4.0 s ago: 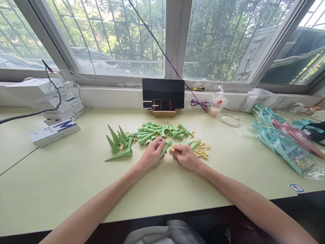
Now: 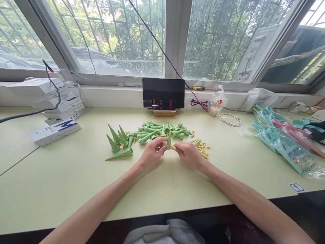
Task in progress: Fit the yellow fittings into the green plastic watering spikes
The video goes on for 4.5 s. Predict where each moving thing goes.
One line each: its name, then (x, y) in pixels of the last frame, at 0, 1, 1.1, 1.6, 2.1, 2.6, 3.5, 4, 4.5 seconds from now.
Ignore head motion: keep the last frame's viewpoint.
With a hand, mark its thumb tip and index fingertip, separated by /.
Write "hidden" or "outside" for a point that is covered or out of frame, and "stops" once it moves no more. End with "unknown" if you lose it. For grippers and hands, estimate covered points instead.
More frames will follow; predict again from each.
left hand: (170, 146)/(170, 143) (167, 140)/(171, 144) (167, 141)/(170, 146) (170, 145)/(170, 148) (170, 146)/(169, 141) (170, 148)/(170, 134) (170, 147)/(169, 137) (167, 140)/(167, 146) (168, 144)/(169, 147)
right hand: (177, 148)/(181, 154) (175, 146)/(180, 154) (175, 146)/(180, 154) (175, 146)/(181, 154) (174, 146)/(181, 155) (171, 147)/(174, 156) (172, 145)/(174, 154) (178, 147)/(178, 154) (177, 149)/(181, 155)

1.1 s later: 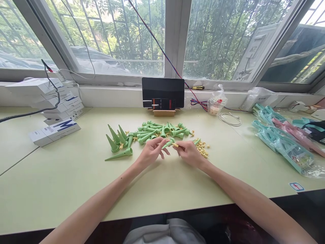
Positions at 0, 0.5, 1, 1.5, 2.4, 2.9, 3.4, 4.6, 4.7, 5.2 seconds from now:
left hand: (167, 141)/(170, 145) (170, 145)/(170, 148) (170, 146)/(168, 141) (170, 148)/(169, 134) (169, 147)/(168, 137) (167, 140)/(167, 146) (168, 144)/(169, 147) (168, 146)/(169, 142) (168, 145)/(169, 142) (166, 142)/(168, 146)
right hand: (174, 146)/(180, 154) (175, 146)/(181, 154) (174, 146)/(181, 154) (171, 147)/(174, 156) (172, 145)/(174, 154) (177, 147)/(178, 153) (177, 149)/(181, 155) (171, 149)/(173, 156) stops

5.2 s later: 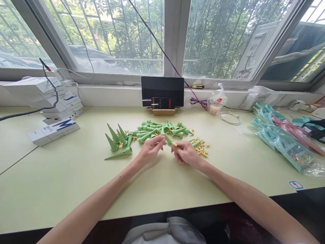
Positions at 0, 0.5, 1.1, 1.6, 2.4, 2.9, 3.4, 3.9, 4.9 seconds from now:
green plastic watering spike: (168, 140) (167, 141) (166, 144) (166, 147) (168, 147) (168, 145) (170, 140) stops
left hand: (166, 141)/(167, 145) (165, 140)/(169, 142) (165, 138)/(169, 145) (168, 144)/(168, 144) (169, 147)/(170, 142) (169, 146)/(169, 143) (170, 146)/(170, 142) (166, 137)/(167, 142) (168, 146)/(170, 142)
right hand: (171, 146)/(173, 154) (171, 147)/(174, 154) (170, 148)/(173, 155) (171, 147)/(173, 154) (170, 146)/(173, 154) (171, 145)/(173, 154) (172, 144)/(174, 152) (175, 146)/(180, 153) (173, 150)/(175, 156)

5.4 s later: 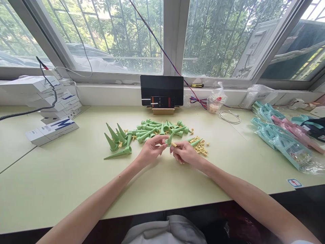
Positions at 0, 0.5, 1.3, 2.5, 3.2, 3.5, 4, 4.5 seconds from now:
green plastic watering spike: (171, 138) (170, 141) (171, 141) (171, 142) (172, 143) (172, 143) (170, 142) (163, 144)
small yellow fitting: (174, 144) (175, 143) (175, 143) hidden hidden hidden hidden (167, 143)
left hand: (168, 145)/(170, 139) (168, 139)/(172, 141) (169, 146)/(170, 146) (173, 145)/(172, 142) (172, 147)/(171, 145) (172, 147)/(171, 145) (170, 145)/(168, 143) (165, 147)/(166, 143)
right hand: (170, 146)/(172, 154) (170, 144)/(173, 153) (170, 144)/(174, 153) (172, 138)/(172, 149) (173, 138)/(173, 148) (173, 137)/(173, 148) (176, 134)/(177, 146) (176, 137)/(179, 143)

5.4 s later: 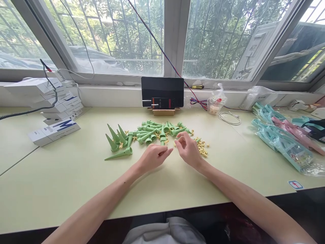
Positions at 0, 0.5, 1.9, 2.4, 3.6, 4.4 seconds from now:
left hand: (171, 149)/(158, 157) (174, 157)/(165, 164) (167, 142)/(165, 148) (168, 144)/(167, 150) (165, 144)/(164, 136) (163, 148)/(163, 140)
right hand: (175, 141)/(177, 142) (175, 144)/(175, 144) (171, 144)/(170, 144) (172, 141)/(172, 145) stops

